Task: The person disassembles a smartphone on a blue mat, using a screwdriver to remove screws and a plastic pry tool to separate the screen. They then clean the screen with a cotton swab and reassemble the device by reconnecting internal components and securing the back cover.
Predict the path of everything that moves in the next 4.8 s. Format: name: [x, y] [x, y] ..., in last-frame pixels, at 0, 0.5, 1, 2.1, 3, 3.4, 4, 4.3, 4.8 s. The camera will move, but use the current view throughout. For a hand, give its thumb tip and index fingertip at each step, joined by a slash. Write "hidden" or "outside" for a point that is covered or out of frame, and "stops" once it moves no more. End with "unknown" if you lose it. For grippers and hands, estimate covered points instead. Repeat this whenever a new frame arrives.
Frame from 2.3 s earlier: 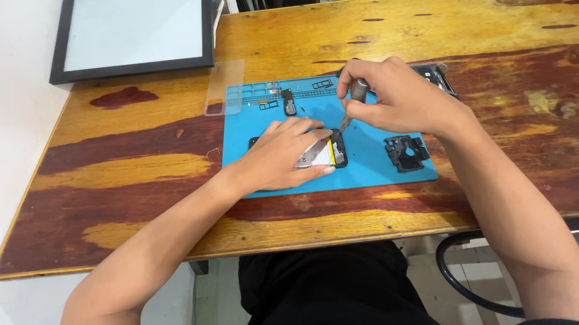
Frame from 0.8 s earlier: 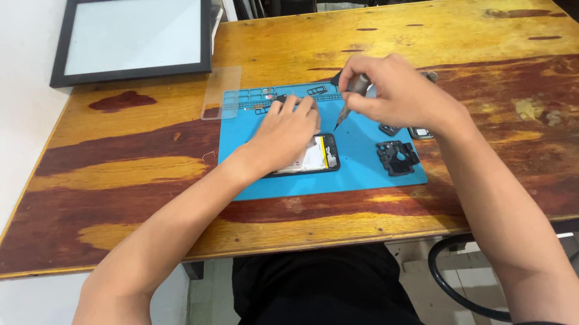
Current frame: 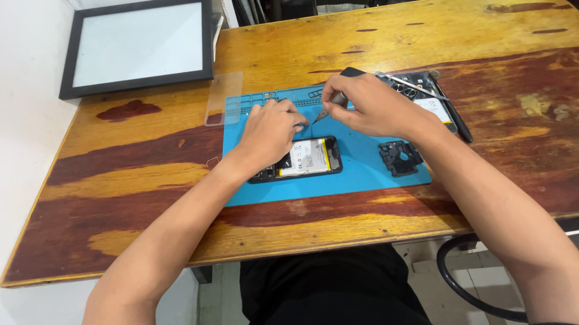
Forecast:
silver precision screwdriver: [329, 107] [327, 107] [333, 98] [338, 96] [337, 94] [338, 97] [340, 114] stops
left hand: [298, 129]/[306, 126] [300, 129]/[302, 124] [309, 127]/[305, 117] [313, 123]/[302, 117] [315, 119]/[304, 118] [319, 126]/[309, 121] [319, 148]/[326, 150] stops
right hand: [330, 108]/[328, 101] [325, 110]/[324, 103] [329, 99]/[330, 93] [333, 98]/[335, 92] [329, 99]/[333, 90] [331, 98]/[336, 89] [330, 111]/[333, 101] [330, 112]/[331, 102] [328, 115]/[331, 106]

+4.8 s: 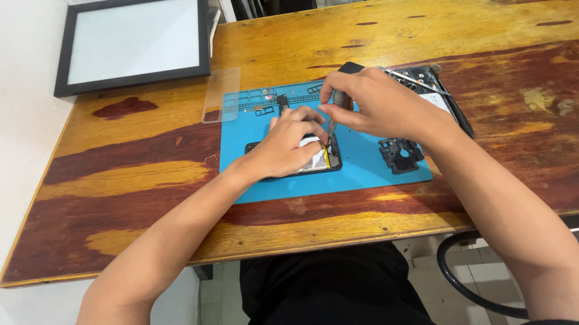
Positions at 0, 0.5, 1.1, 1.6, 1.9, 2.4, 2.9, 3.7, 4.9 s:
silver precision screwdriver: [336, 114] [333, 117] [333, 120] [335, 117] [332, 119] [334, 119] [333, 122] [328, 126] [349, 103]
left hand: [317, 147]/[324, 145] [316, 145]/[322, 145] [313, 145]/[322, 139] [312, 146]/[322, 138] [312, 146]/[321, 136] [313, 146]/[323, 137] [314, 146]/[322, 137] [331, 115]/[336, 102] [280, 104]/[279, 114]
right hand: [326, 111]/[329, 102] [329, 117]/[323, 104] [321, 105]/[331, 110] [320, 89]/[322, 97] [318, 96]/[318, 101] [320, 99]/[327, 104] [319, 101]/[322, 105] [316, 94]/[318, 94] [334, 65]/[343, 70]

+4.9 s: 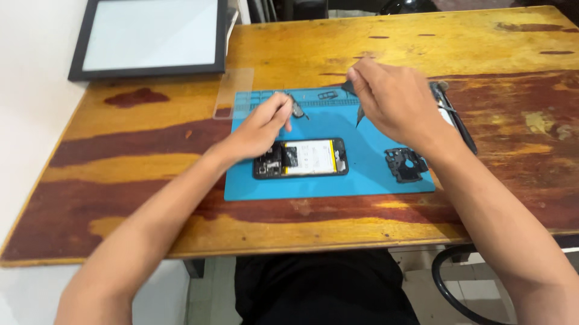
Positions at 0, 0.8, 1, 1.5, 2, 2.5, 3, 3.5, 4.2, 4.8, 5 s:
silver precision screwdriver: [361, 112] [324, 100] [326, 100] [328, 100] [327, 99] [328, 101] stops
right hand: [350, 75]/[358, 79] [343, 78]/[331, 86] [343, 78]/[331, 87] [342, 78]/[332, 87] [351, 75]/[338, 84] [349, 81]/[337, 88] [348, 82]/[337, 89] [343, 85]/[335, 89] stops

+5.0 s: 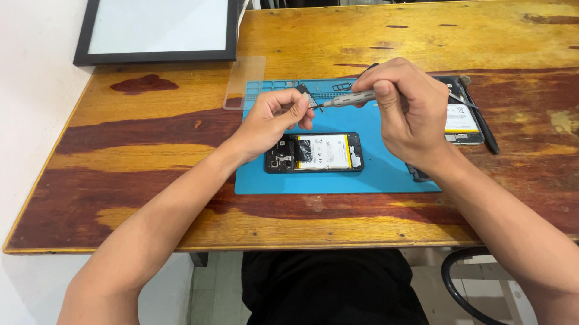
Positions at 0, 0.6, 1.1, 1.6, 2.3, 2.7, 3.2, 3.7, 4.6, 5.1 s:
silver precision screwdriver: [353, 97] [351, 99] [357, 111] [304, 85] [276, 96] [272, 102] [271, 108] [268, 116] [273, 115] [269, 131]
left hand: [308, 102]/[311, 118] [310, 104]/[313, 120] [318, 116]/[314, 121] [292, 91]/[301, 106] [277, 124]/[277, 120] [274, 133]/[274, 128] [274, 138]/[271, 133] [266, 141]/[268, 132] [269, 111]/[257, 104] [267, 115]/[256, 105]
right hand: [373, 80]/[363, 83] [366, 81]/[360, 85] [360, 73]/[349, 79] [290, 31]/[281, 50] [266, 94]/[265, 84] [264, 102]/[264, 92] [263, 110]/[266, 101] [252, 114]/[255, 111] [264, 118]/[252, 103] [256, 138]/[255, 124]

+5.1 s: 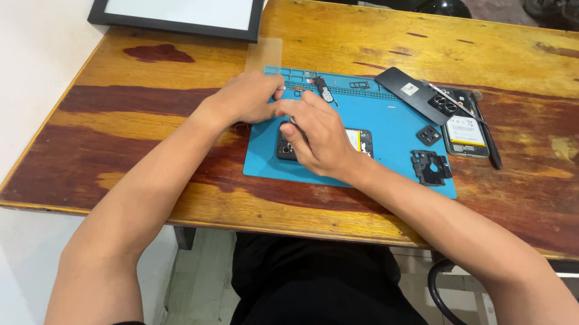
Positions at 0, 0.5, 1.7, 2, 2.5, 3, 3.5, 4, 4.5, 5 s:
silver precision screwdriver: [293, 122] [291, 130] [313, 107] [392, 98] [424, 93] [478, 44] [392, 109] [406, 110] stops
black-handled cleaning brush: [487, 133] [487, 133] [487, 133] [487, 133] [487, 133] [487, 133] [487, 133] [487, 133] [499, 135] [512, 72]
opened smartphone with exposed battery: [348, 142] [348, 142] [348, 142] [348, 142] [348, 142] [348, 142] [348, 142] [348, 142] [348, 142] [371, 124]
left hand: [283, 109]/[273, 97] [285, 105]/[273, 96] [286, 110]/[277, 99] [292, 109]/[273, 103] [310, 170]/[318, 121] [340, 183]/[358, 135] [320, 118]/[313, 86] [305, 125]/[299, 115] [322, 123]/[303, 119] [307, 167]/[305, 123]
right hand: [280, 127]/[280, 113] [282, 130]/[288, 124] [294, 98]/[297, 95] [377, 79]/[376, 78] [398, 84]/[400, 80] [443, 54]/[457, 36] [373, 123]/[371, 108] [470, 101]/[474, 98] [481, 114]/[489, 116] [495, 91]/[498, 92]

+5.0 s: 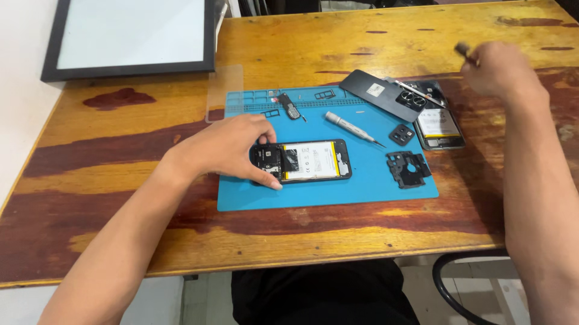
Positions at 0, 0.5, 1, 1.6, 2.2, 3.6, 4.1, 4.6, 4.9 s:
black-handled cleaning brush: [470, 57] [375, 133] [378, 131] [387, 126] [381, 156] [350, 131] [321, 135] [378, 127] [386, 138]
left hand: [275, 191]/[268, 145] [277, 192]/[281, 147] [278, 191]/[281, 152] stops
right hand: [464, 71]/[468, 71] [381, 131]/[379, 140] [384, 135]/[382, 139] [398, 128]/[389, 131] [389, 150]/[389, 152] [361, 130]/[375, 133] [339, 136]/[358, 133] [389, 130]/[415, 127] [390, 138]/[423, 134]

